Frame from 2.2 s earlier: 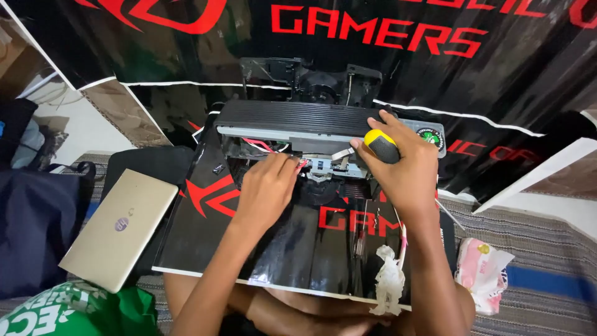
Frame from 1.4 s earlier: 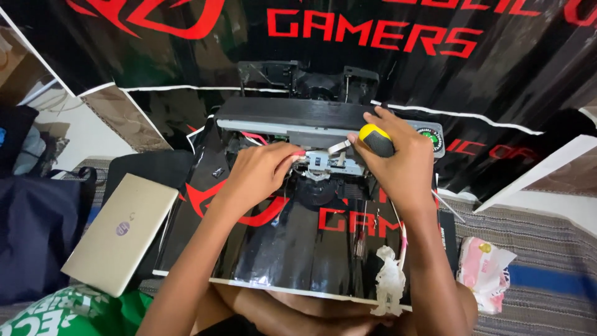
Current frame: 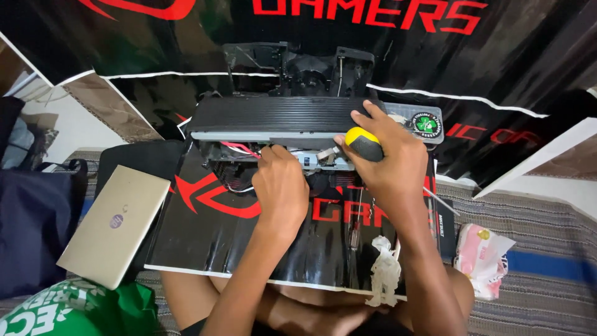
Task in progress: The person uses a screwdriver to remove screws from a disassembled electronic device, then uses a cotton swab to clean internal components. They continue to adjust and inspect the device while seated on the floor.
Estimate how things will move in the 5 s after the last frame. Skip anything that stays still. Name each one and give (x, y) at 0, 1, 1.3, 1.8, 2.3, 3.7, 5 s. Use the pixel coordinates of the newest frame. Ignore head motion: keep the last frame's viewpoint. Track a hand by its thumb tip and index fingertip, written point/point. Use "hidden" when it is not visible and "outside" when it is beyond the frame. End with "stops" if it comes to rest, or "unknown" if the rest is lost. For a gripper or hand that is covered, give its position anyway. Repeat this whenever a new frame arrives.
opened black projector chassis: (294, 135) (288, 138) (283, 141) (278, 141) stops
left hand: (289, 165)/(283, 163) (280, 175)/(281, 170) (259, 181)/(256, 164) (257, 160)/(257, 155) (254, 158)/(258, 160) (254, 165)/(252, 165) (256, 160)/(244, 154)

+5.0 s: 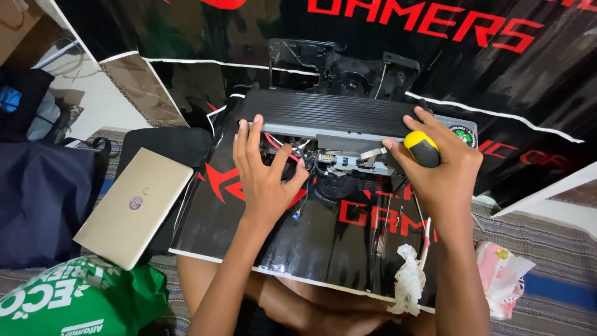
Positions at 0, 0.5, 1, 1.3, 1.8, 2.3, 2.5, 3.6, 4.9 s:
opened black projector chassis: (326, 138) (326, 138) (328, 142) (341, 148) (339, 152) (345, 154) (345, 155) (337, 153) (331, 155)
yellow and black screwdriver: (425, 154) (426, 154) (427, 156) (434, 187) (343, 228) (340, 231) (505, 253) (390, 123) (320, 99)
left hand: (299, 156)/(289, 149) (296, 149)/(292, 147) (291, 135)/(310, 132) (296, 144)/(307, 145) (299, 167)/(315, 130) (294, 168)/(321, 126) (297, 166)/(326, 118) (306, 169)/(331, 113) (289, 161)/(302, 111)
right hand: (385, 141)/(405, 116) (387, 140)/(404, 116) (387, 144)/(404, 117) (400, 165)/(421, 139) (302, 228)/(322, 214) (330, 244)/(331, 213) (484, 260)/(520, 231) (393, 118)/(416, 95) (338, 109)/(379, 62)

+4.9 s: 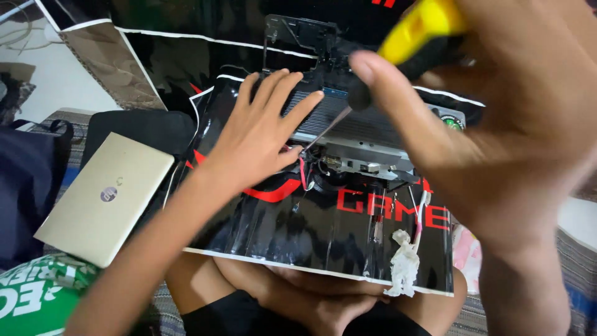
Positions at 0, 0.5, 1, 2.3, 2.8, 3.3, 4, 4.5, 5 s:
yellow and black screwdriver: (382, 75) (388, 97) (470, 85) (496, 244) (491, 244) (485, 248) (473, 244) (475, 241) (476, 238)
left hand: (296, 146)/(316, 93) (303, 151)/(300, 149) (300, 155)/(300, 157) (303, 154)/(305, 155) (301, 158)/(303, 154) (302, 153)/(302, 151) (302, 152)/(300, 154) (361, 211)/(363, 206) (386, 223)/(396, 219)
right hand: (399, 87)/(468, 33) (416, 114)/(496, 43) (510, 84)/outside (507, 227)/(525, 200) (502, 228)/(518, 202) (494, 230)/(511, 205) (481, 226)/(497, 199) (482, 226)/(496, 199) (470, 231)/(477, 205)

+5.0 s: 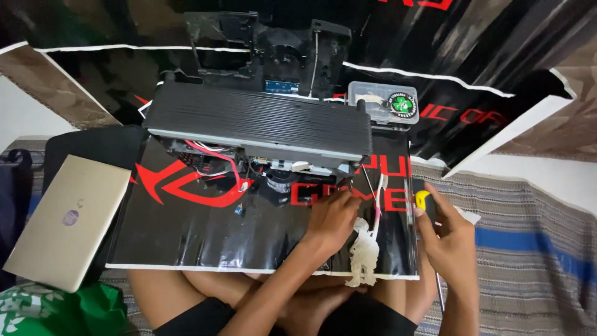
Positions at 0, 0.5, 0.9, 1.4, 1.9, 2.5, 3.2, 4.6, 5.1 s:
opened black projector chassis: (258, 133) (258, 133) (259, 138) (259, 138) (261, 127) (242, 101) (245, 103) (258, 115) (259, 119)
yellow and black screwdriver: (428, 217) (410, 182) (400, 186) (388, 194) stops
left hand: (347, 211)/(356, 206) (281, 196)/(279, 190) (166, 139)/(159, 92) (200, 183)/(156, 111) (188, 156)/(153, 97) (151, 111)/(146, 82) (158, 125)/(149, 86) (173, 119)/(170, 103) (169, 125)/(180, 110)
right hand: (418, 211)/(426, 183) (397, 162)/(407, 142) (392, 164)/(407, 150) (330, 191)/(323, 193) (224, 157)/(233, 149) (179, 136)/(226, 113) (184, 136)/(224, 121) (186, 156)/(232, 140) (193, 153)/(237, 141)

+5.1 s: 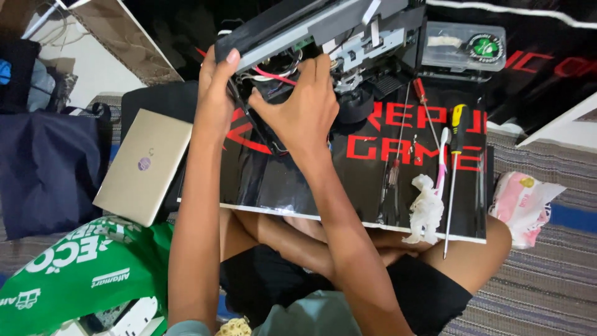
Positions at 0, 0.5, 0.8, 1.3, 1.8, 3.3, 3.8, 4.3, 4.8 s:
opened black projector chassis: (322, 54) (324, 56) (326, 57) (317, 96) (316, 111) (298, 137) (299, 110) (284, 90) (278, 96)
left hand: (236, 54)/(244, 43) (222, 22)/(225, 12) (226, 9)/(231, 11) (206, 34)/(220, 41) (214, 54)/(223, 46) (197, 83)/(213, 88) (191, 98)/(202, 75) (197, 94)/(187, 82) (195, 111)/(183, 85)
right hand: (255, 90)/(297, 78) outside outside outside/(406, 22) (458, 26)/(406, 41) (388, 33)/(366, 55) (426, 47)/(393, 46) (477, 91)/(471, 98) (423, 174)/(441, 176)

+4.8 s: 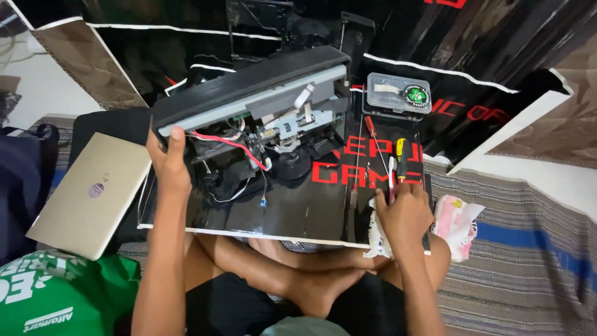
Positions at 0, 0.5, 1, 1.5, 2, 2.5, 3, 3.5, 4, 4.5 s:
opened black projector chassis: (257, 121) (270, 119) (268, 120) (264, 122) (267, 126) (266, 124) (262, 114) (261, 112) (264, 111) (276, 125)
pink and white toothbrush: (392, 185) (392, 160) (224, 178) (205, 185) (209, 182) (201, 193) (250, 182) (251, 177) (261, 161) (286, 177)
left hand: (178, 131)/(165, 107) (180, 133)/(160, 117) (167, 140)/(176, 107) (163, 143)/(178, 109) (169, 151)/(179, 112) (165, 148)/(180, 112) (176, 133)/(183, 112) (168, 143)/(177, 132) (169, 128)/(180, 111) (191, 147)/(195, 122)
right hand: (380, 193)/(394, 195) (392, 169)/(395, 166) (243, 187)/(240, 190) (224, 188)/(227, 199) (219, 185)/(228, 187) (212, 203)/(224, 208) (266, 199)/(254, 179) (266, 198)/(256, 203) (276, 179)/(273, 181) (301, 196)/(294, 205)

